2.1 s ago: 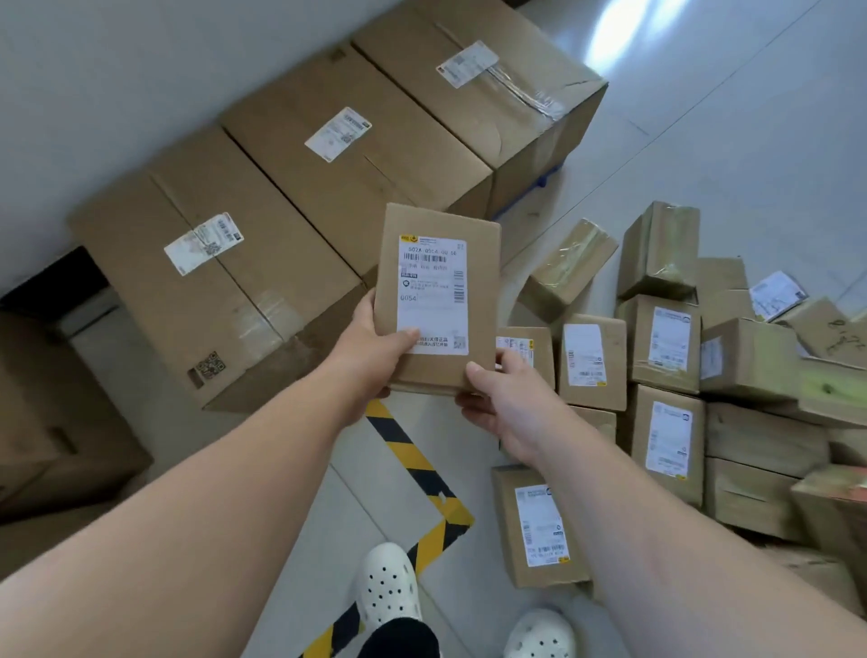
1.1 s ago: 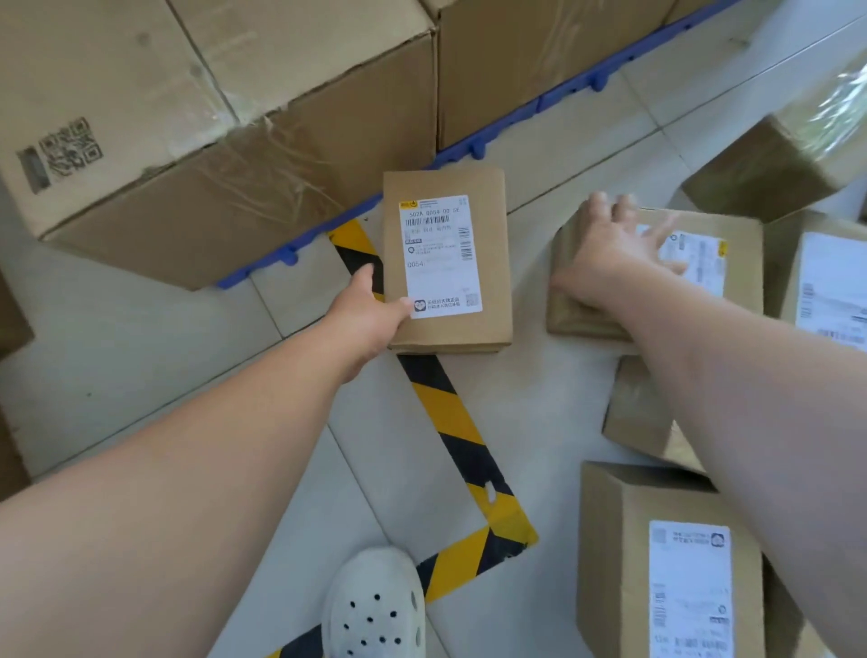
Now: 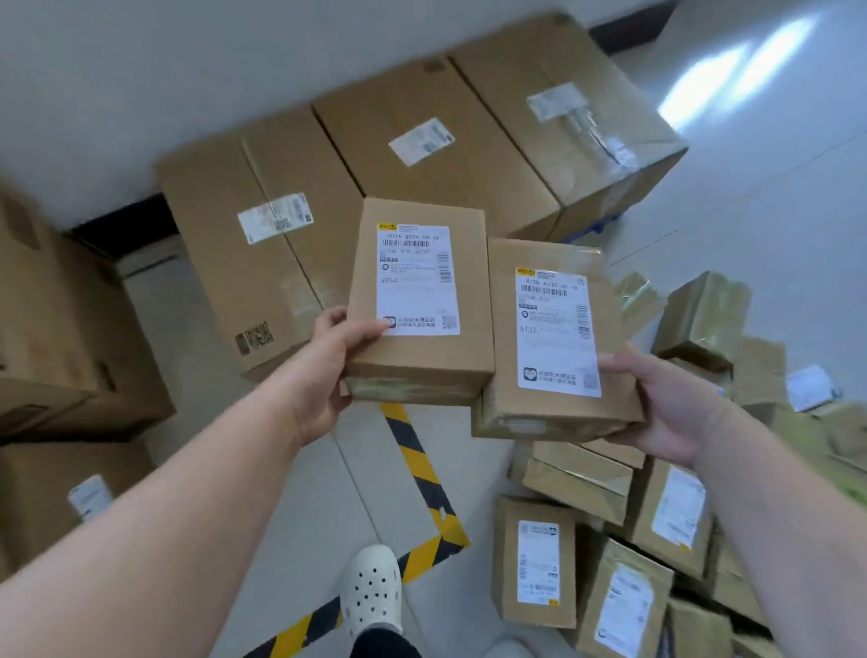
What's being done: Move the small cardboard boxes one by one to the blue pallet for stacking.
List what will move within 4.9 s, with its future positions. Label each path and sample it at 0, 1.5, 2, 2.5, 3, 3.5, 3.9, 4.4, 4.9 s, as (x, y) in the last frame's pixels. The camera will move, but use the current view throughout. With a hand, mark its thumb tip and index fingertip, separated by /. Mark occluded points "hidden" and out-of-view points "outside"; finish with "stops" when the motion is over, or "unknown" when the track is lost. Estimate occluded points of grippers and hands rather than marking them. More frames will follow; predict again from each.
small cardboard box with white label: (420, 298) outside outside (532, 21) (525, 32) (518, 24) stops
small cardboard box with white label: (555, 339) outside outside outside (584, 4) stops
left hand: (383, 326)/(370, 314) outside outside (539, 10)/(518, 21) (529, 30)/(515, 44) outside outside (766, 224)/(755, 177) (668, 325)/(656, 273)
right hand: (596, 361)/(568, 340) outside outside outside (618, 6)/(631, 7) outside outside (801, 248)/(850, 265) (692, 322)/(743, 332)

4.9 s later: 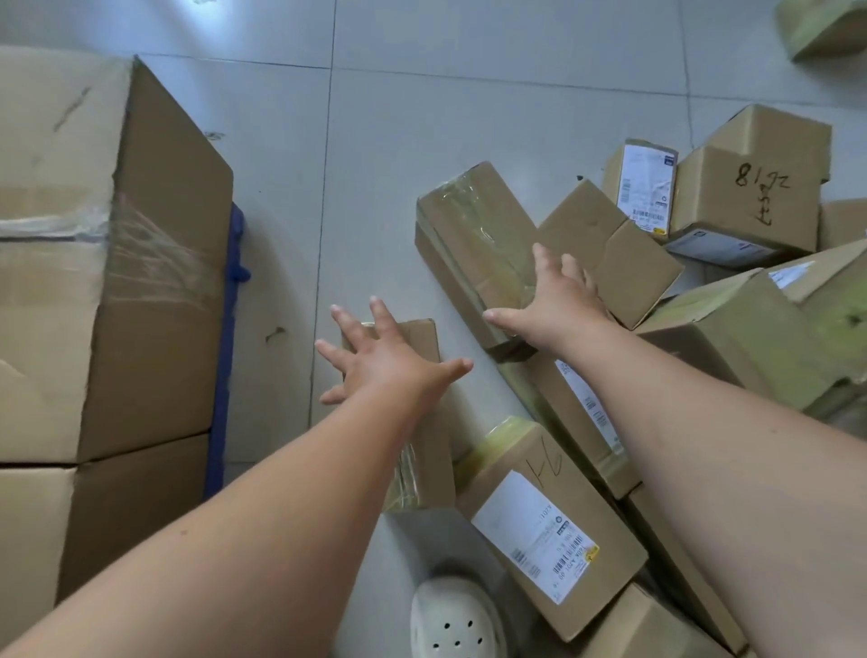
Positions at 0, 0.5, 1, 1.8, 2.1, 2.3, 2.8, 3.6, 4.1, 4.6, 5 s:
small taped cardboard box marked 5-1: (413, 421) (377, 359) outside hidden hidden hidden hidden hidden outside outside outside
small cardboard box with yellowish tape: (481, 255) (473, 206) outside hidden hidden hidden hidden hidden outside outside outside
left hand: (467, 356)/(368, 291) (411, 291)/(312, 212) unknown
right hand: (484, 310)/(543, 240) (461, 281)/(540, 190) unknown

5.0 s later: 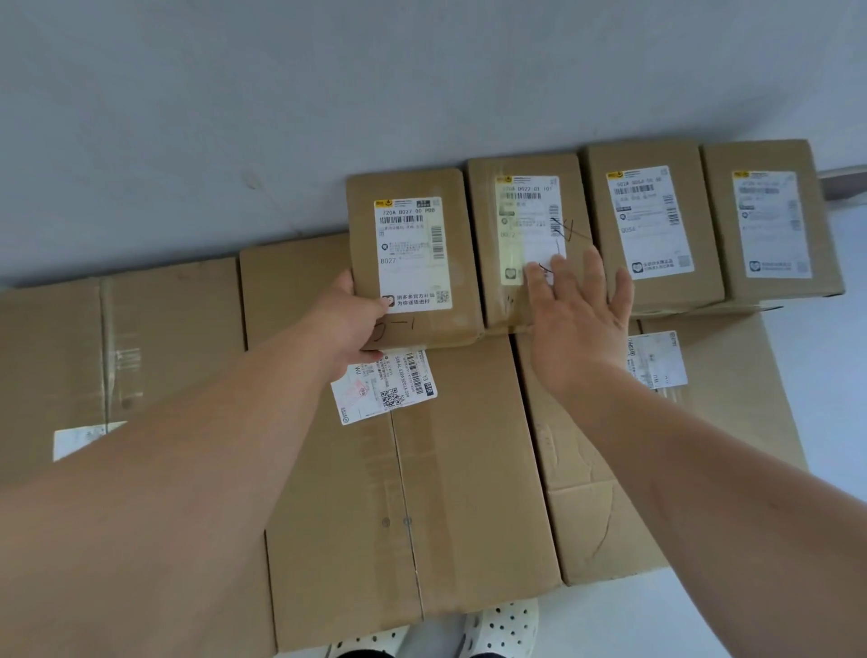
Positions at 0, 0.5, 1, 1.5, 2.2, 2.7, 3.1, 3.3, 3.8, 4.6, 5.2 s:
small taped cardboard box marked 5-1: (412, 258) (423, 256) (440, 266) stops
small cardboard box with yellowish tape: (528, 241) (538, 240) (551, 243) stops
left hand: (387, 304)/(382, 278) (399, 298)/(392, 276) (416, 274)/(341, 204) unknown
right hand: (559, 322)/(542, 247) (560, 319)/(549, 251) (599, 322)/(607, 254) unknown

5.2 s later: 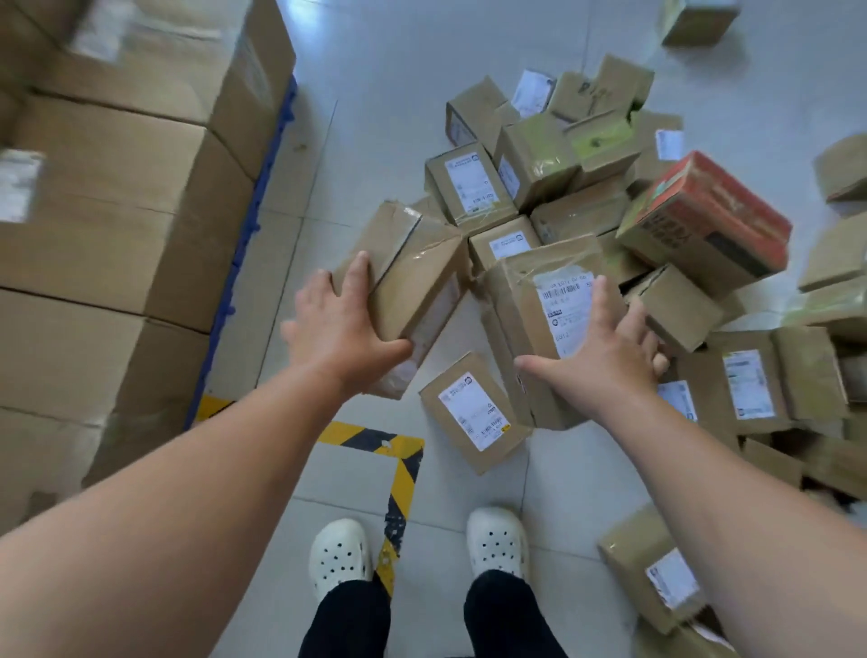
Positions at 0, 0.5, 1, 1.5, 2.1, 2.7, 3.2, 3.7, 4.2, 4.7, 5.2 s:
small cardboard box marked 1-8: (400, 292) outside hidden hidden outside outside outside outside outside outside outside
small taped cardboard box with white label: (555, 326) outside hidden hidden outside outside outside outside outside outside outside

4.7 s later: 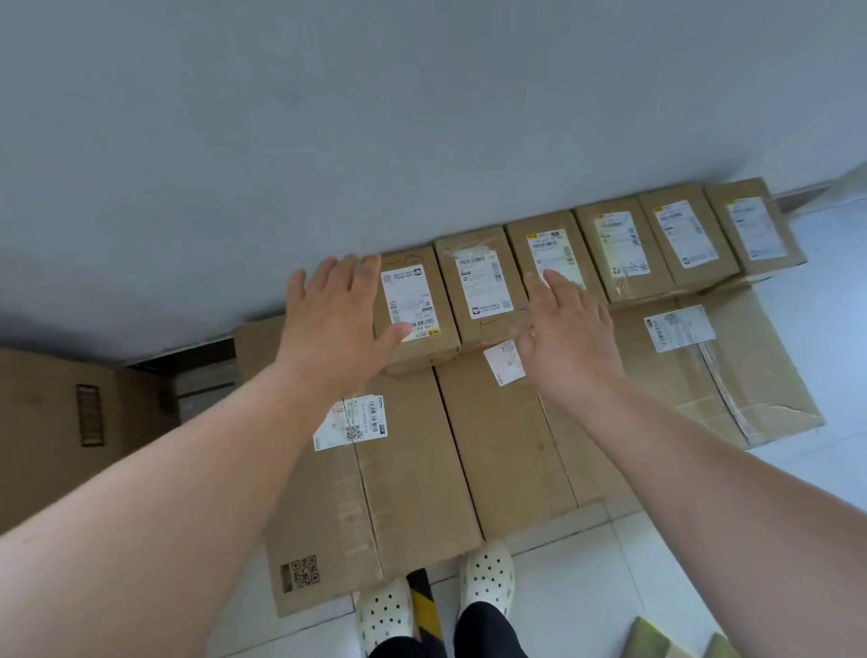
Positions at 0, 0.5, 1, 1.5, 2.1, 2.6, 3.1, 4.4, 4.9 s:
left hand: (407, 316)/(368, 248) (586, 547)/(464, 161) unknown
right hand: (521, 321)/(533, 268) outside unknown

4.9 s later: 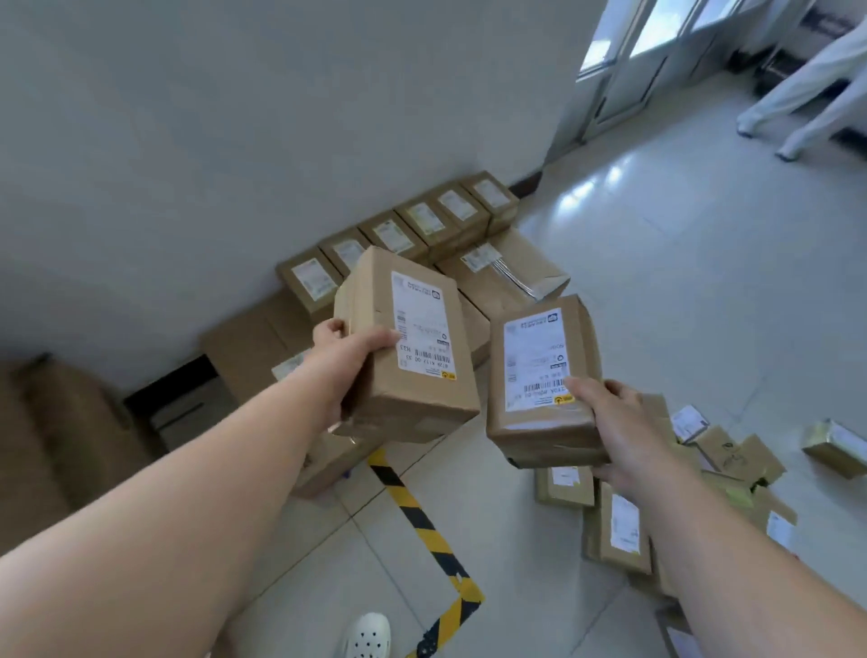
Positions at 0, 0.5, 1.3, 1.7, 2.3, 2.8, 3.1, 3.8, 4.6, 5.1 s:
small cardboard box with white label: (406, 346) (214, 279) (190, 332) (222, 341) (220, 331) (216, 326) (217, 328) (199, 297) hidden hidden
small taped cardboard box with white label: (545, 380) (342, 253) (256, 301) (274, 319) (271, 308) (265, 305) (268, 305) (246, 283) hidden hidden
left hand: (398, 331)/(346, 321) (184, 262)/(143, 281) (175, 328)/(171, 347) (207, 358)/(207, 351) (209, 350)/(200, 339) (244, 352)/(211, 325) (227, 363)/(221, 326) (233, 313)/(211, 284) (302, 214)/(290, 160) (578, 358)/(591, 273)
right hand: (564, 377)/(592, 375) (350, 237)/(371, 261) (269, 292)/(274, 299) (283, 322)/(304, 319) (285, 325)/(297, 327) (283, 331)/(276, 298) (290, 324)/(280, 294) (274, 293)/(272, 266) (453, 204)/(471, 179) (820, 484)/outside

